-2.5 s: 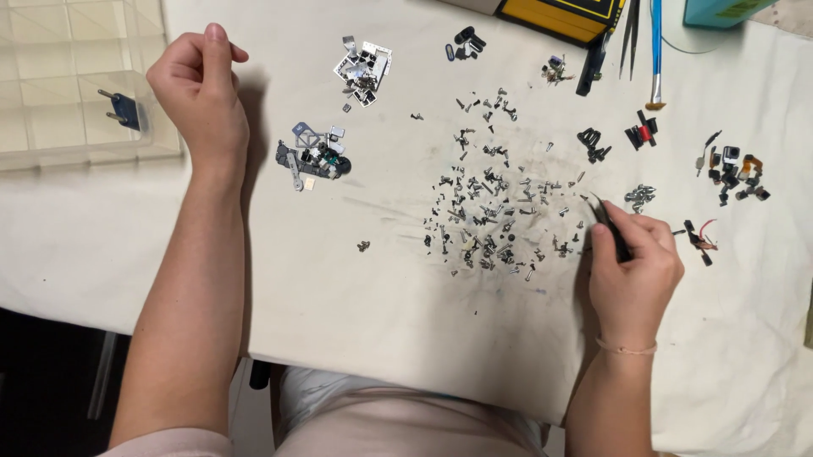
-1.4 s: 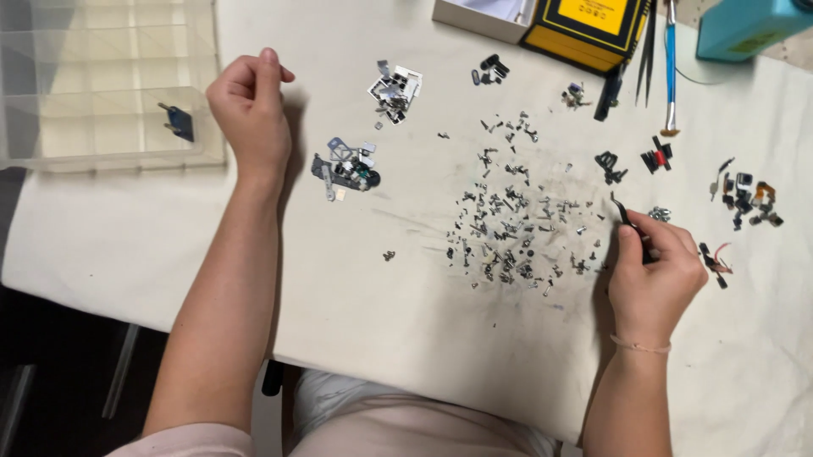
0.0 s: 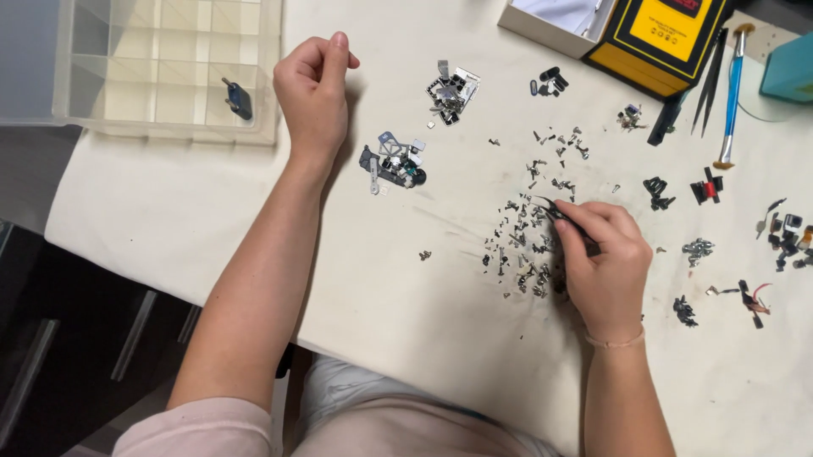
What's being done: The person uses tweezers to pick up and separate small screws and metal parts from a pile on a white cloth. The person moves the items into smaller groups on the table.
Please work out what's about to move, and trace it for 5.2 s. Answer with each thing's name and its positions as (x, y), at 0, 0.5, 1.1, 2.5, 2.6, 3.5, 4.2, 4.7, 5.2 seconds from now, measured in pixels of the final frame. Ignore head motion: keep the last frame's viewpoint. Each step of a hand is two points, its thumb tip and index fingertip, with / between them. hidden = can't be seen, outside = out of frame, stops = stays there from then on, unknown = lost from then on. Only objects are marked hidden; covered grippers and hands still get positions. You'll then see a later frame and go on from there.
black curved tweezers: (563, 217) (592, 282) (580, 276) (618, 322) (617, 322) (582, 304) (516, 278) (591, 289) (586, 286)
right hand: (564, 220)/(560, 204) (583, 279)/(582, 265) (570, 272)/(570, 261) (613, 319)/(614, 305) (613, 320)/(613, 306) (584, 305)/(582, 292) (516, 276)/(516, 261) (589, 287)/(590, 274) (587, 283)/(585, 272)

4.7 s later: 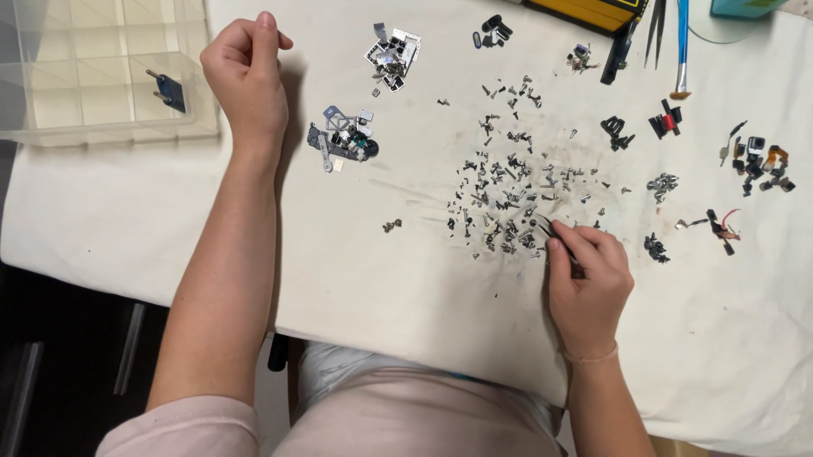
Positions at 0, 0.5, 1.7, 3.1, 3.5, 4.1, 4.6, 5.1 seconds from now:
black curved tweezers: (559, 239) (553, 236) (568, 254) (643, 294) (629, 287) (666, 280) (666, 287) (595, 239)
tiny black screw: hidden hidden hidden (610, 258) (608, 258) (650, 252) hidden hidden
left hand: (264, 13)/(285, 54) (264, 13)/(286, 53) (263, 13)/(284, 54) (253, 10)/(262, 56) (253, 10)/(261, 57) (254, 12)/(262, 59) (255, 12)/(263, 57) (264, 14)/(286, 50)
right hand: (557, 237)/(557, 224) (555, 233)/(551, 222) (565, 252)/(567, 239) (642, 290)/(646, 276) (631, 284)/(630, 275) (671, 279)/(668, 270) (667, 283)/(674, 273) (592, 235)/(588, 220)

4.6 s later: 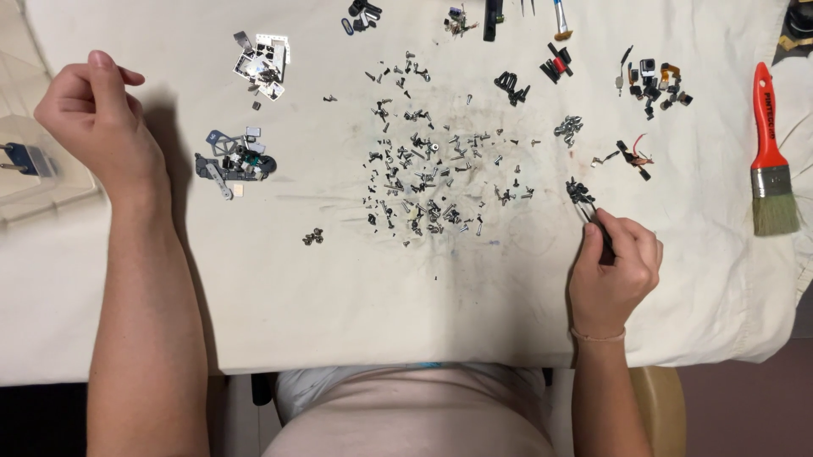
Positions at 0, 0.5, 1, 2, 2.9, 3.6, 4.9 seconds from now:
black curved tweezers: (597, 228) (511, 202) (478, 179) (424, 190) (422, 107) stops
left hand: (96, 54)/(126, 98) (102, 55)/(144, 86) (103, 56)/(148, 91) stops
right hand: (597, 225)/(600, 214) (508, 199)/(501, 184) (479, 180)/(472, 166) (427, 189)/(417, 180) (428, 108)/(418, 98) stops

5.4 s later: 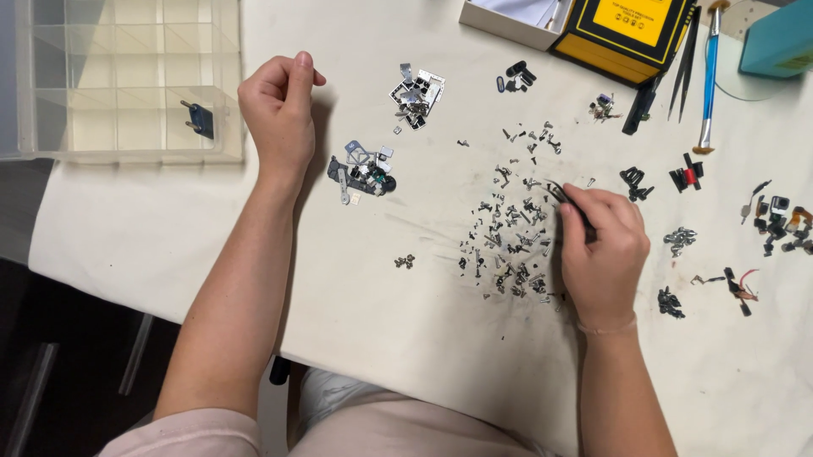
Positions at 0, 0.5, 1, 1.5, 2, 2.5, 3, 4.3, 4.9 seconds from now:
black curved tweezers: (568, 202) (550, 253) (555, 255) (532, 272) (511, 262) (579, 268) (652, 344) (602, 266) (555, 320)
right hand: (570, 203)/(567, 188) (552, 255)/(550, 243) (556, 256)/(554, 244) (534, 272)/(533, 260) (515, 259)/(511, 247) (578, 272)/(582, 264) (660, 330)/(679, 338) (594, 274)/(600, 261) (550, 318)/(552, 302)

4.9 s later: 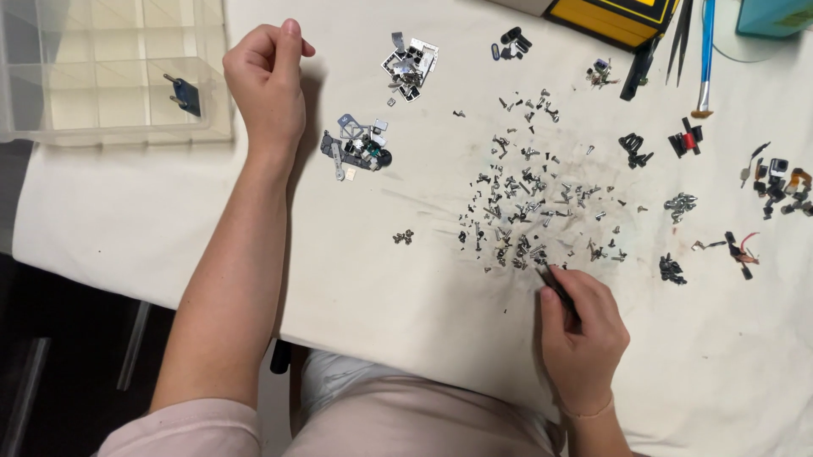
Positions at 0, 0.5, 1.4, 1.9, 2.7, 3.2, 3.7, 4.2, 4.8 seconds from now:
black curved tweezers: (558, 289) (528, 289) (484, 282) (512, 290) (447, 268) (521, 293) (544, 291) (564, 298) (550, 291)
tiny metal nut: hidden hidden hidden (490, 271) (422, 256) hidden hidden hidden hidden
right hand: (553, 288)/(554, 272) (534, 290)/(530, 278) (487, 287)/(490, 267) (521, 293)/(518, 279) (455, 275)/(450, 259) (521, 297)/(527, 277) (548, 294)/(549, 281) (556, 296)/(560, 281) (545, 290)/(547, 275)

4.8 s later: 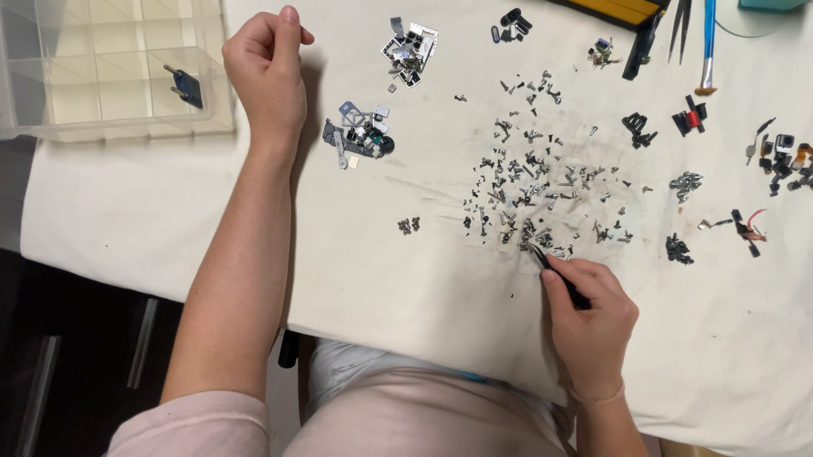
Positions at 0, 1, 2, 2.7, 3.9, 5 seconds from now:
black curved tweezers: (555, 273) (436, 246) (554, 271) (528, 266) (553, 278) (446, 249)
right hand: (551, 272)/(552, 257) (446, 254)/(440, 243) (551, 270)/(554, 258) (530, 274)/(529, 260) (555, 277)/(556, 269) (454, 253)/(450, 240)

